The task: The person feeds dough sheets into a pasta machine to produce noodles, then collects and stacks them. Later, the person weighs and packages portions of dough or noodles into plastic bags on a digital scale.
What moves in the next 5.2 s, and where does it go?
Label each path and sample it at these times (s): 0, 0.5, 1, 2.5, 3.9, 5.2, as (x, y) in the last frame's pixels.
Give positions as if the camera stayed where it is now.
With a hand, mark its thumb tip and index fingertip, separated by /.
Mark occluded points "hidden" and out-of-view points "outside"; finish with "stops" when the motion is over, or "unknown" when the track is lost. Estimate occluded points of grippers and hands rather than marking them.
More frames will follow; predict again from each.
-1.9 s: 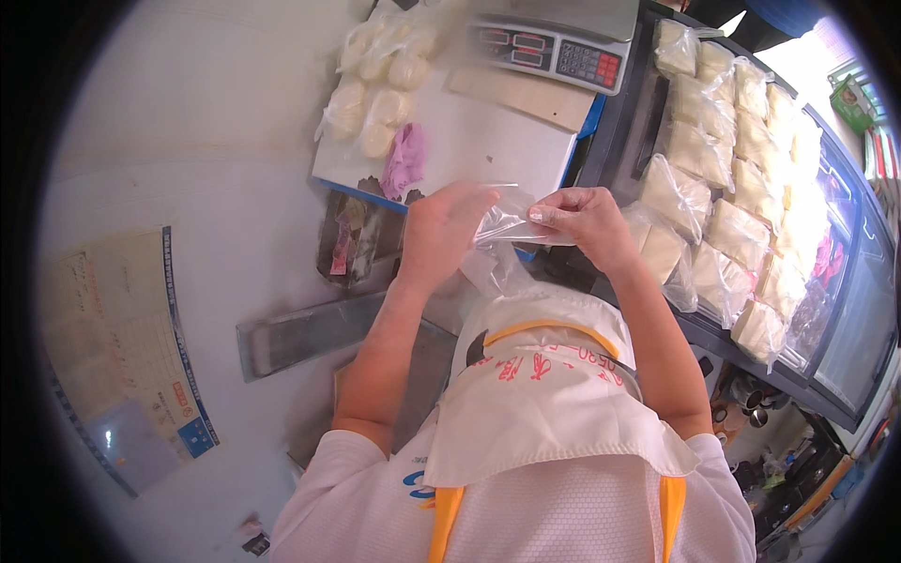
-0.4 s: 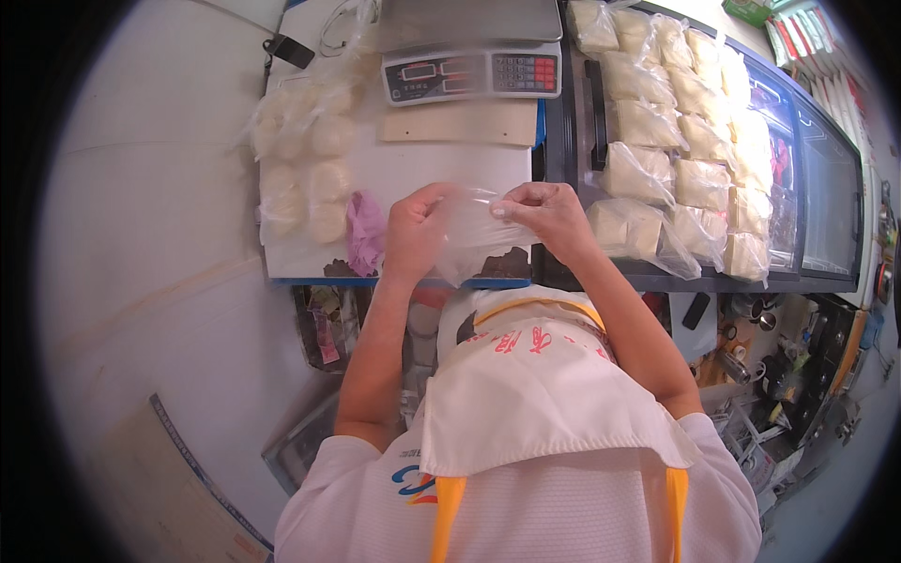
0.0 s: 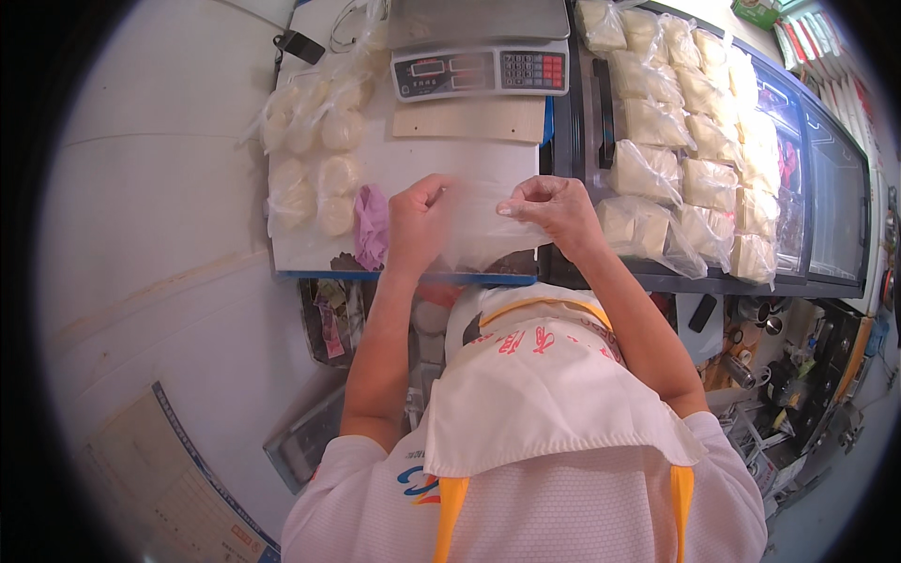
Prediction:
thin clear plastic bag: (476, 225) (476, 218) (487, 197) (466, 186) (468, 191) (436, 161)
handled bag of square dough wrappers: (636, 228) (636, 228) (636, 228) (636, 228) (636, 228) outside
left hand: (463, 188)/(462, 188) (452, 184)/(450, 184) (491, 208)/(488, 199) (431, 186)/(412, 181) (452, 191)/(437, 169) outside
right hand: (507, 204)/(509, 204) (508, 193)/(509, 194) (492, 209)/(500, 207) (514, 154)/(525, 133) (513, 240)/(508, 219) outside

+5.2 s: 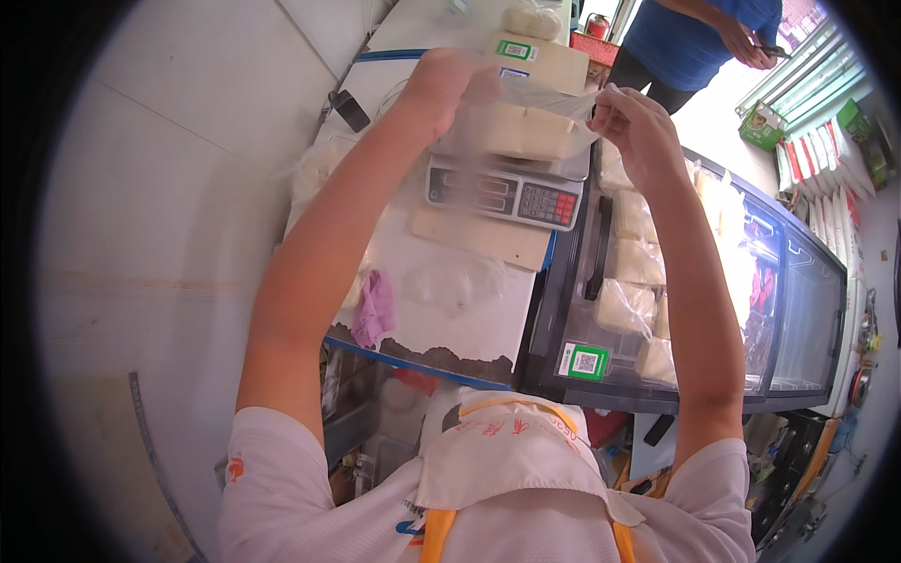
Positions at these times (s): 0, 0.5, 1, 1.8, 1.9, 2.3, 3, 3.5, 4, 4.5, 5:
thin clear plastic bag: (450, 279) (450, 279) (463, 289) (435, 251) stops
stack of square dough wrappers: hidden hidden hidden hidden hidden hidden hidden (544, 120) (534, 150) (483, 314) (473, 293)
left hand: (490, 59)/(496, 71) (418, 210)/(417, 214) (456, 302)/(454, 278) (490, 51)/(478, 55) (486, 56)/(479, 62) (486, 54)/(491, 54) (487, 63)/(488, 61) (488, 70)/(492, 67) (438, 130)/(489, 134) (478, 320)/(480, 309) (461, 303)/(449, 284)
right hand: (616, 88)/(602, 96) (532, 249)/(524, 234) (482, 299)/(469, 276) (544, 99)/(542, 99) (547, 111)/(544, 111) (548, 115)/(548, 114) (554, 119)/(544, 108) (559, 116)/(556, 107) (561, 152)/(563, 115) (496, 307)/(499, 300) (486, 292)/(495, 281)

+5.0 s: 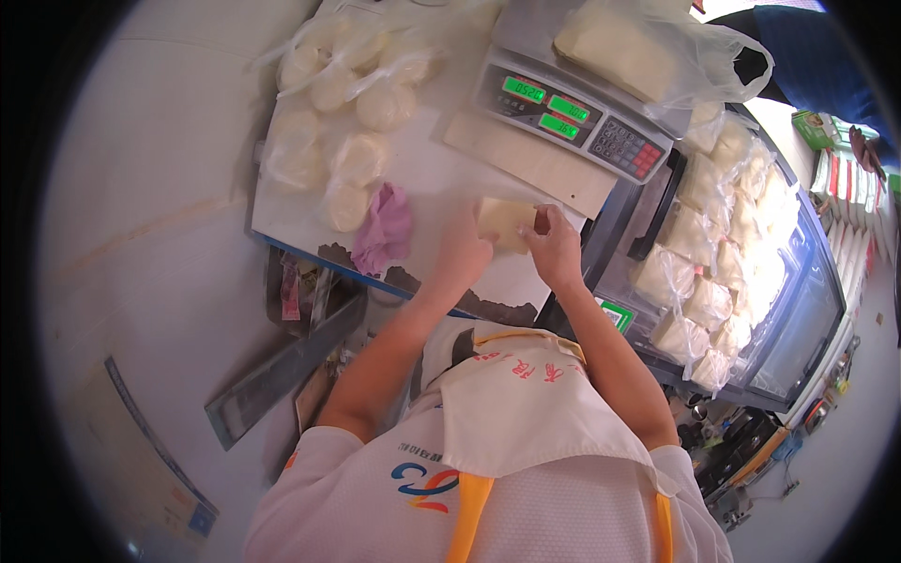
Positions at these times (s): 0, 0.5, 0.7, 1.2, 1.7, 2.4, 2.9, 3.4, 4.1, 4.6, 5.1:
thin clear plastic bag: (504, 218) (504, 218) (510, 226) (508, 229) (508, 230) (503, 228) (499, 226) (502, 223) (524, 224) stops
handled bag of square dough wrappers: (624, 51) (624, 51) (624, 51) (624, 51) (624, 51) (624, 51) (624, 51) (624, 51) (637, 65) (605, 61) (612, 63)
stack of square dough wrappers: (507, 225) (509, 223) (510, 224) (506, 224) (506, 224) (489, 223) (497, 225) (499, 223) (527, 225) stops
left hand: (489, 234)/(478, 208) (479, 219)/(474, 213) (480, 220)/(473, 218) (463, 212)/(454, 208) (462, 215)/(453, 209) (462, 217)/(447, 204) (454, 217)/(450, 217) (461, 212)/(454, 213) outside outside outside
right hand: (523, 227)/(535, 214) (535, 222)/(543, 215) (538, 222)/(545, 216) (558, 234)/(571, 225) (563, 242)/(580, 229) (492, 237)/(482, 215) (491, 241)/(485, 210) (496, 245)/(482, 231) (675, 38)/(665, 33) (620, 38)/(614, 21) (620, 21)/(615, 18)

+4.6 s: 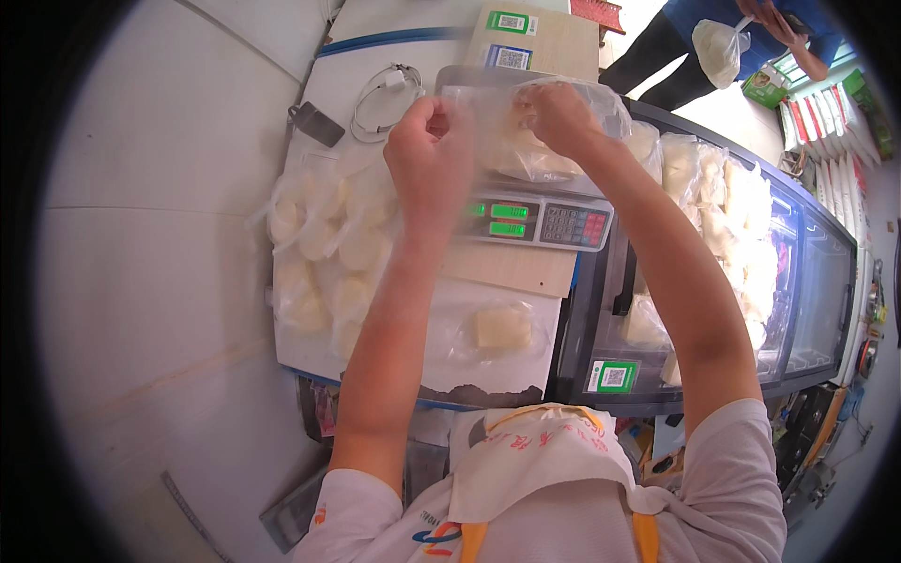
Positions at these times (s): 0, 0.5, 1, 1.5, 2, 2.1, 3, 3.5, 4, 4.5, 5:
few thin square dough sheets: hidden hidden hidden hidden (531, 123) (528, 122) (531, 356) (506, 338) (504, 326) stops
left hand: (463, 110)/(460, 115) (465, 105)/(463, 114) (469, 112)/(467, 115) (469, 109)/(466, 114) (470, 110)/(465, 120) (470, 109)/(465, 119) (535, 340)/(532, 329) (492, 336)/(503, 340) (493, 321)/(482, 333) (467, 246)/(436, 253) (498, 73)/(505, 87)
right hand: (533, 120)/(523, 105) (528, 103)/(523, 101) (528, 116)/(526, 102) (524, 118)/(528, 110) (525, 119)/(526, 108) (523, 121)/(525, 109) (536, 328)/(539, 306) (525, 330)/(527, 321) (521, 316)/(535, 314) (596, 220)/(626, 215) (648, 83)/(649, 93)

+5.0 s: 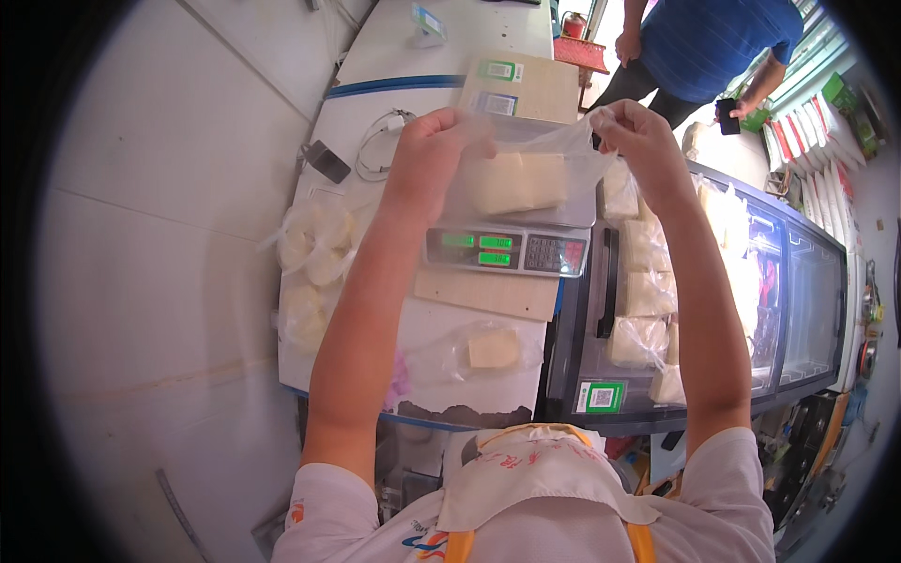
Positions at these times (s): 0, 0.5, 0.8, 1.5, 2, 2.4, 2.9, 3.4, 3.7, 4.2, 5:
left hand: (478, 122)/(484, 134) (474, 136)/(483, 132) (464, 141)/(473, 138) (479, 125)/(496, 127) (475, 122)/(496, 122) (479, 123)/(497, 124) (460, 101)/(474, 107) (512, 125)/(524, 123) (527, 123)/(535, 122) (514, 126)/(514, 129) (513, 134)/(512, 137)
right hand: (605, 120)/(608, 129) (519, 160)/(505, 153) (513, 163)/(502, 155) (543, 150)/(542, 145) (558, 191)/(542, 185) (560, 202)/(547, 190) (625, 150)/(633, 141) (561, 117)/(543, 104) (535, 127)/(518, 120) (531, 118)/(524, 122) (528, 149)/(530, 145)

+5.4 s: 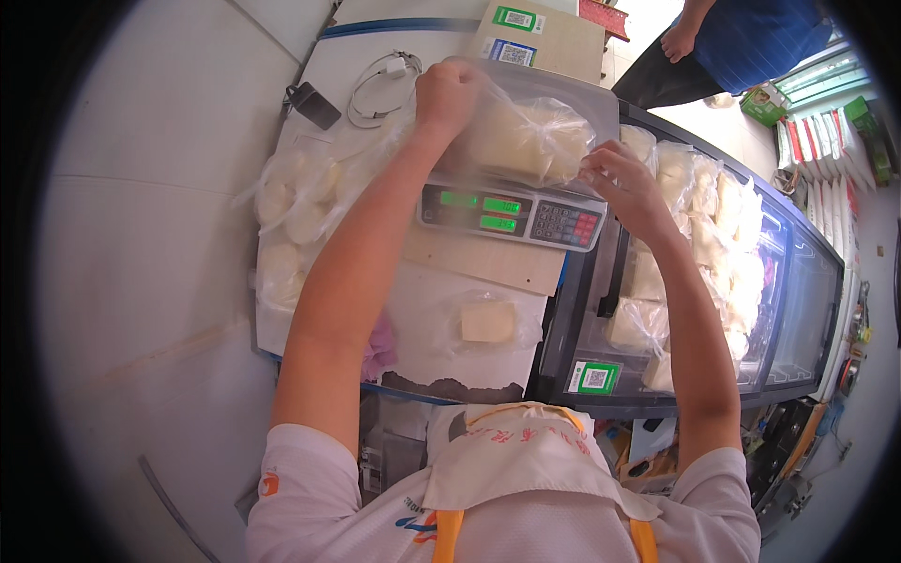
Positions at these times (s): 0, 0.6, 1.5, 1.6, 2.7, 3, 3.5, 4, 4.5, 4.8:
handled bag of square dough wrappers: (527, 142) (538, 142) (528, 141) (527, 135) (529, 139) (533, 139) (541, 145) (603, 142) (713, 154) (727, 150)
left hand: (480, 78)/(478, 77) (513, 268)/(505, 241) (509, 94)/(513, 81) (506, 93)/(510, 78) (532, 68)/(541, 68) (539, 64)/(548, 64) (566, 104)/(579, 86) (666, 78)/(671, 72) (751, 95)/(752, 92) (749, 86)/(748, 81)
right hand: (590, 170)/(588, 162) (615, 224)/(616, 209) (554, 125)/(554, 112) (551, 124)/(551, 111) (574, 135)/(571, 117) (584, 128)/(582, 111) (584, 114)/(588, 93) (661, 175)/(655, 161) (736, 171)/(704, 133) unknown

